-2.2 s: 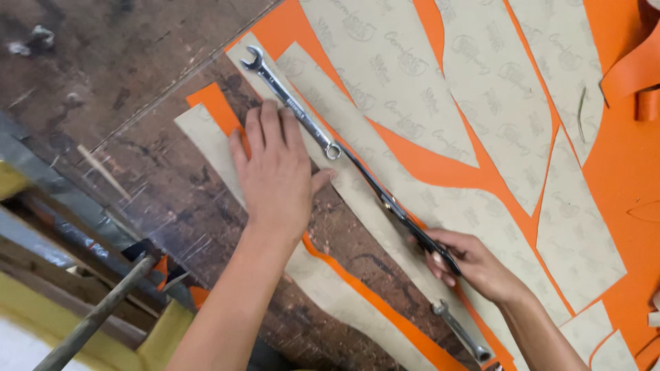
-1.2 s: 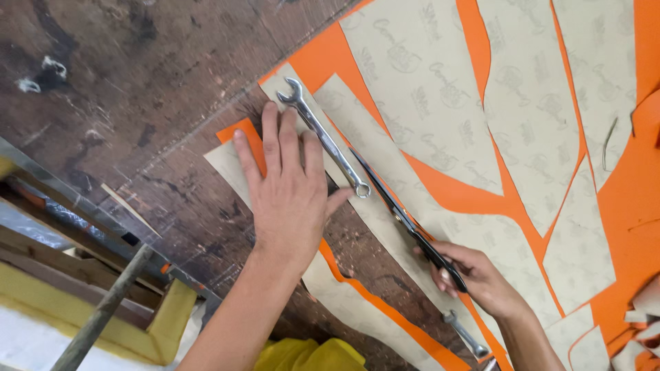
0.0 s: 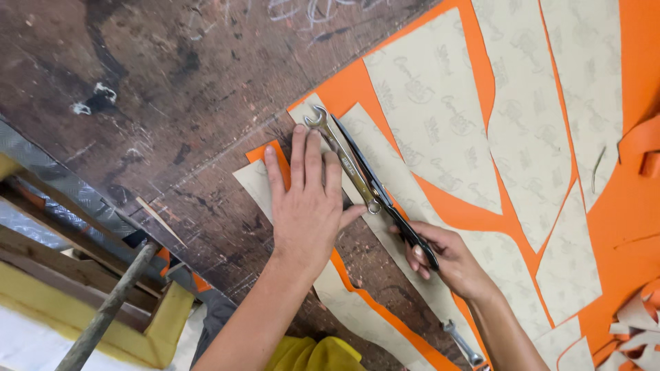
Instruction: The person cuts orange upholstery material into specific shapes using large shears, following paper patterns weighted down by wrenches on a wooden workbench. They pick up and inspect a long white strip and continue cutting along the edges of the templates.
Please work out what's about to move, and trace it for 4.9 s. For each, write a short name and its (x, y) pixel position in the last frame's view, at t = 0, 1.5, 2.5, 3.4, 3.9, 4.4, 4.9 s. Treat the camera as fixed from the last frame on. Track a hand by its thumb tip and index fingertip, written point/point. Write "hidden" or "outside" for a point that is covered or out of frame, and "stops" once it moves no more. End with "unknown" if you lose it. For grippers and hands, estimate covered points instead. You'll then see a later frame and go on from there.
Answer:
large black shears: (383, 198) (410, 265) (197, 213) (175, 147) (172, 135) (181, 139) (194, 157)
left hand: (364, 215)/(326, 154) (320, 184)/(321, 149) (284, 86)/(354, 61) (255, 65)/(245, 62) (248, 60)/(244, 60) (245, 67)/(242, 62) (233, 23)/(229, 8)
right hand: (409, 248)/(393, 231) (412, 314)/(388, 288) (165, 251)/(158, 220) (101, 192)/(116, 162) (98, 181)/(114, 150) (96, 175)/(116, 143) (101, 198)/(128, 162)

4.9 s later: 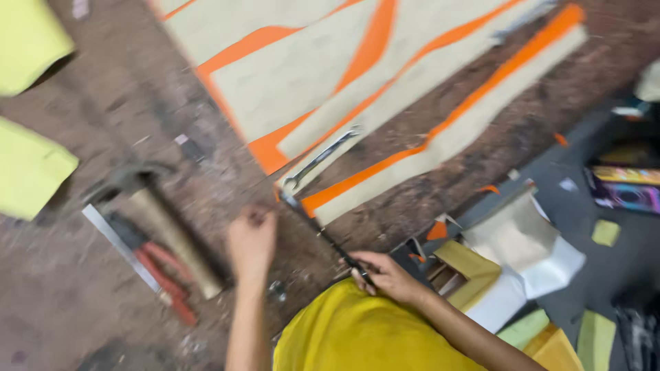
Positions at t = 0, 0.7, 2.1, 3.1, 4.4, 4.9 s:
large black shears: (326, 237) (361, 230) (444, 129) outside stops
long orange and beige upholstery strip: (449, 136) (449, 136) (417, 105) (443, 98) (433, 115) (439, 111)
left hand: (269, 215)/(264, 214) (287, 190)/(282, 191) (373, 147)/(375, 132) (427, 135)/(401, 116) (519, 78)/(502, 73) (517, 62)/(504, 67)
right hand: (360, 275)/(344, 261) (391, 255)/(376, 253) (448, 160)/(431, 158) (550, 17)/outside outside outside

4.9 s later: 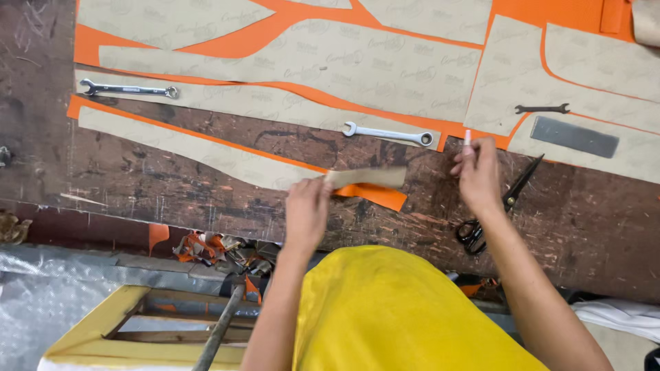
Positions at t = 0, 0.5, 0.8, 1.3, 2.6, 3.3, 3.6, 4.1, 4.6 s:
long orange and beige upholstery strip: (242, 160) (248, 162) (252, 157) (232, 160) (249, 155) (260, 148) (235, 180) (277, 171) (252, 159)
white chalk marker: (467, 141) (388, 168) (387, 181) (397, 186) (411, 178) (367, 188) (341, 194) (401, 157) (329, 150)
left hand: (329, 185)/(327, 182) (146, 126)/(159, 124) (229, 158)/(211, 136) (192, 145)/(179, 128) (225, 154)/(239, 128) (229, 123)/(186, 62) (145, 120)/(106, 95) (142, 179)/(93, 177) (260, 170)/(211, 152)
right hand: (468, 149)/(469, 149) (389, 177)/(385, 162) (378, 194)/(377, 175) (385, 191)/(387, 186) (399, 186)/(399, 174) (278, 221)/(268, 168) (318, 226)/(302, 203) (394, 177)/(393, 159) (327, 154)/(315, 141)

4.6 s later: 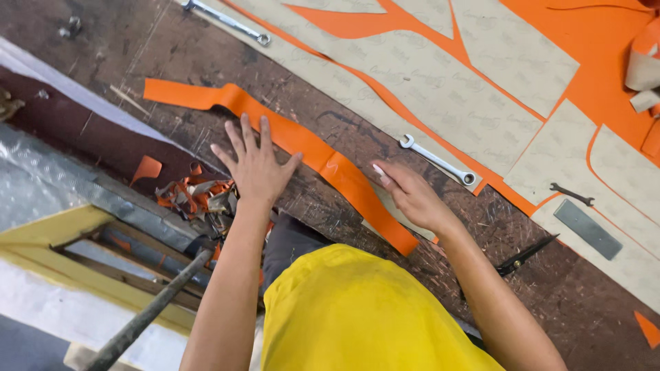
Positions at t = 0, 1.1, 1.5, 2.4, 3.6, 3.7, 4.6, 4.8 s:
long orange and beige upholstery strip: (304, 146) (281, 133) (282, 131) (298, 140) (271, 143) (254, 153) (341, 151) (421, 105)
white chalk marker: (379, 171) (327, 148) (309, 140) (428, 165) (403, 210) (414, 211) (435, 153) (476, 243)
left hand: (301, 159)/(263, 120) (314, 178)/(277, 128) (316, 179)/(278, 129) (315, 166)/(283, 129) (299, 179)/(319, 150) (289, 189)/(298, 173) (327, 160)/(359, 145) (474, 68)/(481, 66)
right hand: (382, 176)/(375, 159) (310, 153)/(307, 152) (317, 146)/(314, 144) (418, 181)/(414, 166) (391, 236)/(398, 225) (395, 237)/(404, 225) (372, 164)/(397, 146) (454, 214)/(467, 205)

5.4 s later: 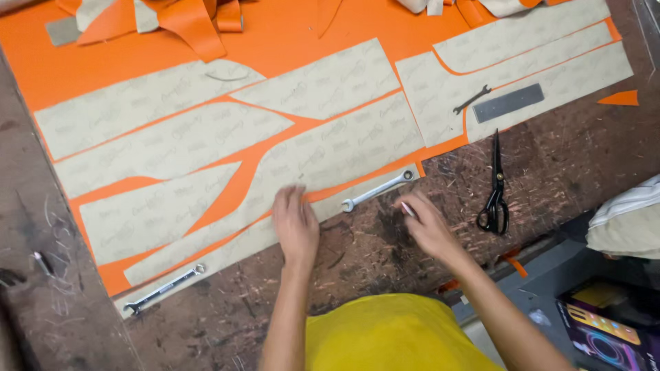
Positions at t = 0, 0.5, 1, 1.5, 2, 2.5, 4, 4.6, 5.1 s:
shiny combination wrench: (165, 290) (165, 290) (165, 290) (179, 320) (265, 218) (280, 192) (187, 256) (206, 247) (206, 247)
silver ratchet wrench: (377, 191) (394, 222) (364, 154) (366, 158) (366, 158) (366, 158) (366, 158) (375, 152) (360, 152)
long orange and beige upholstery strip: (278, 229) (289, 240) (313, 276) (302, 270) (327, 268) (325, 273) stops
white chalk marker: (407, 209) (412, 221) (416, 232) (420, 242) (450, 231) (413, 226) (215, 247) (370, 165) hidden
left hand: (305, 204)/(300, 188) (326, 239)/(300, 219) (339, 290)/(327, 267) (224, 314)/(216, 304) (307, 208)/(309, 196) (272, 238)/(251, 227) (202, 277)/(169, 280) (235, 263)/(214, 255) (308, 232)/(291, 212)
right hand: (405, 215)/(398, 201) (401, 214)/(404, 213) (378, 155)/(368, 153) (417, 248)/(412, 236) (441, 242)/(428, 224) (404, 232)/(396, 221) (218, 242)/(205, 240) (364, 170)/(358, 152) (367, 153)/(362, 148)

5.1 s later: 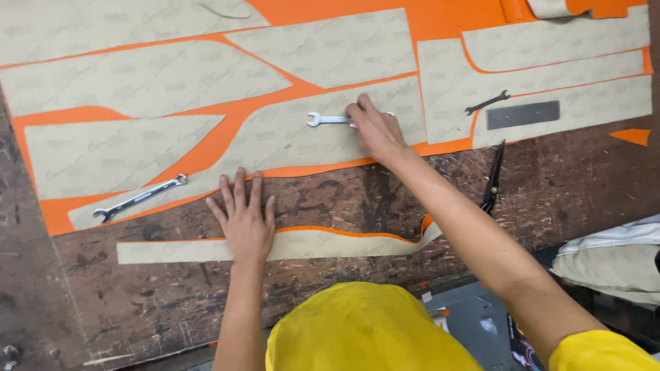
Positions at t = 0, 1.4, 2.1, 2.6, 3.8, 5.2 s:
silver ratchet wrench: (349, 120) (338, 98) stops
long orange and beige upholstery strip: (289, 244) (292, 225) (268, 225) (279, 215) (281, 218) (264, 213)
white chalk marker: hidden (434, 207) (375, 210) (339, 219) hidden (403, 193)
left hand: (272, 198)/(257, 171) (371, 245)/(338, 221) (196, 289)/(162, 279) (330, 233)/(286, 230) (331, 236)/(282, 232) (248, 231)/(206, 231)
right hand: (357, 123)/(353, 116) (418, 219)/(419, 216) (373, 220)/(368, 215) (341, 222)/(331, 214) (323, 219)/(319, 220) (403, 198)/(394, 188)

